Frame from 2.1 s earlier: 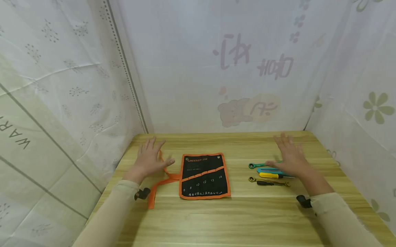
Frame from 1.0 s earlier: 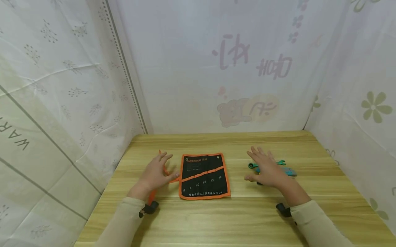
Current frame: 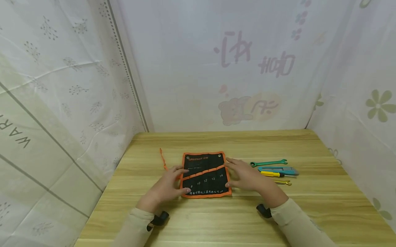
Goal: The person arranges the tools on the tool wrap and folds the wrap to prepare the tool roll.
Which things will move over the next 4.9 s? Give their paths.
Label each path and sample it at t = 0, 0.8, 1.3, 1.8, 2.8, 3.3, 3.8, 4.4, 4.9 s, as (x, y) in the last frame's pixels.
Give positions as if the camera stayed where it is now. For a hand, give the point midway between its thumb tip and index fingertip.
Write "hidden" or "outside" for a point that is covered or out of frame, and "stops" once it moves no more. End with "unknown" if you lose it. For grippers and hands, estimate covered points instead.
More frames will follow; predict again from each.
left hand: (184, 181) (186, 189) (185, 188) (186, 183) (186, 178) (188, 184) (191, 190) (188, 187) (187, 186)
right hand: (220, 175) (216, 179) (217, 184) (214, 190) (209, 194) (213, 172) (215, 172) (218, 182) (221, 188)

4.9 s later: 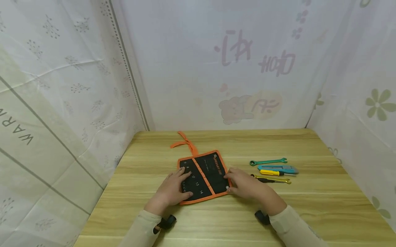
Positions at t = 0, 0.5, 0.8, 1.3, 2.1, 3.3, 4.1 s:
left hand: (187, 184) (185, 185) (185, 185) (185, 186) (201, 195) (207, 199) (207, 199)
right hand: (220, 186) (221, 192) (222, 193) (221, 193) (225, 184) (261, 159) (270, 157)

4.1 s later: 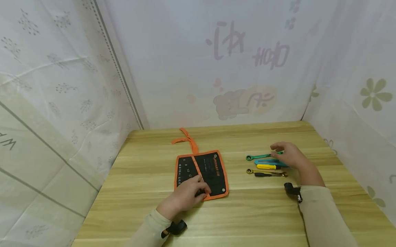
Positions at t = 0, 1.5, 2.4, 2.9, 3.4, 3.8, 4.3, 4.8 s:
green ratchet wrench: (265, 156) (266, 157) (268, 155) (270, 152) (270, 151) (269, 149) (267, 149) (262, 155)
right hand: (267, 151) (275, 157) (276, 157) (276, 152) (273, 153) (273, 151) (270, 151) (266, 156)

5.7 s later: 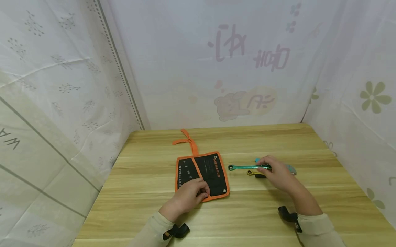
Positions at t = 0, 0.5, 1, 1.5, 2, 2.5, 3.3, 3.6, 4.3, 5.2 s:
green ratchet wrench: (249, 167) (243, 175) (236, 182) (232, 186) (230, 190) (227, 192) (227, 194) (227, 194) (226, 195) (222, 196)
right hand: (253, 169) (246, 176) (239, 182) (235, 185) (232, 190) (228, 193) (234, 197) (235, 197) (237, 196) (230, 196)

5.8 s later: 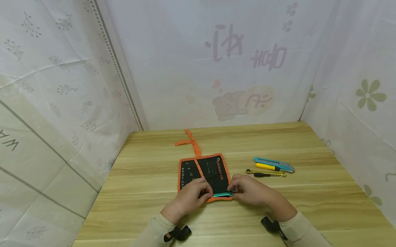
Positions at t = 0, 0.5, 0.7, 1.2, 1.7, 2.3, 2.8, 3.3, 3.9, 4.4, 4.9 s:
right hand: (226, 196) (222, 197) (219, 197) (216, 198) (217, 198) (220, 195) (229, 185) (239, 176) (248, 170) (257, 166) (264, 164)

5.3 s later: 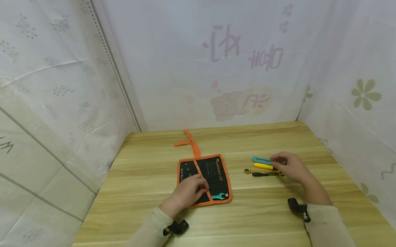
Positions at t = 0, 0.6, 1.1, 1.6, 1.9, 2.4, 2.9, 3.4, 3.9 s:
right hand: (267, 162) (275, 161) (277, 161) (276, 164) (276, 165) (276, 166) (275, 164) (272, 162) (267, 162)

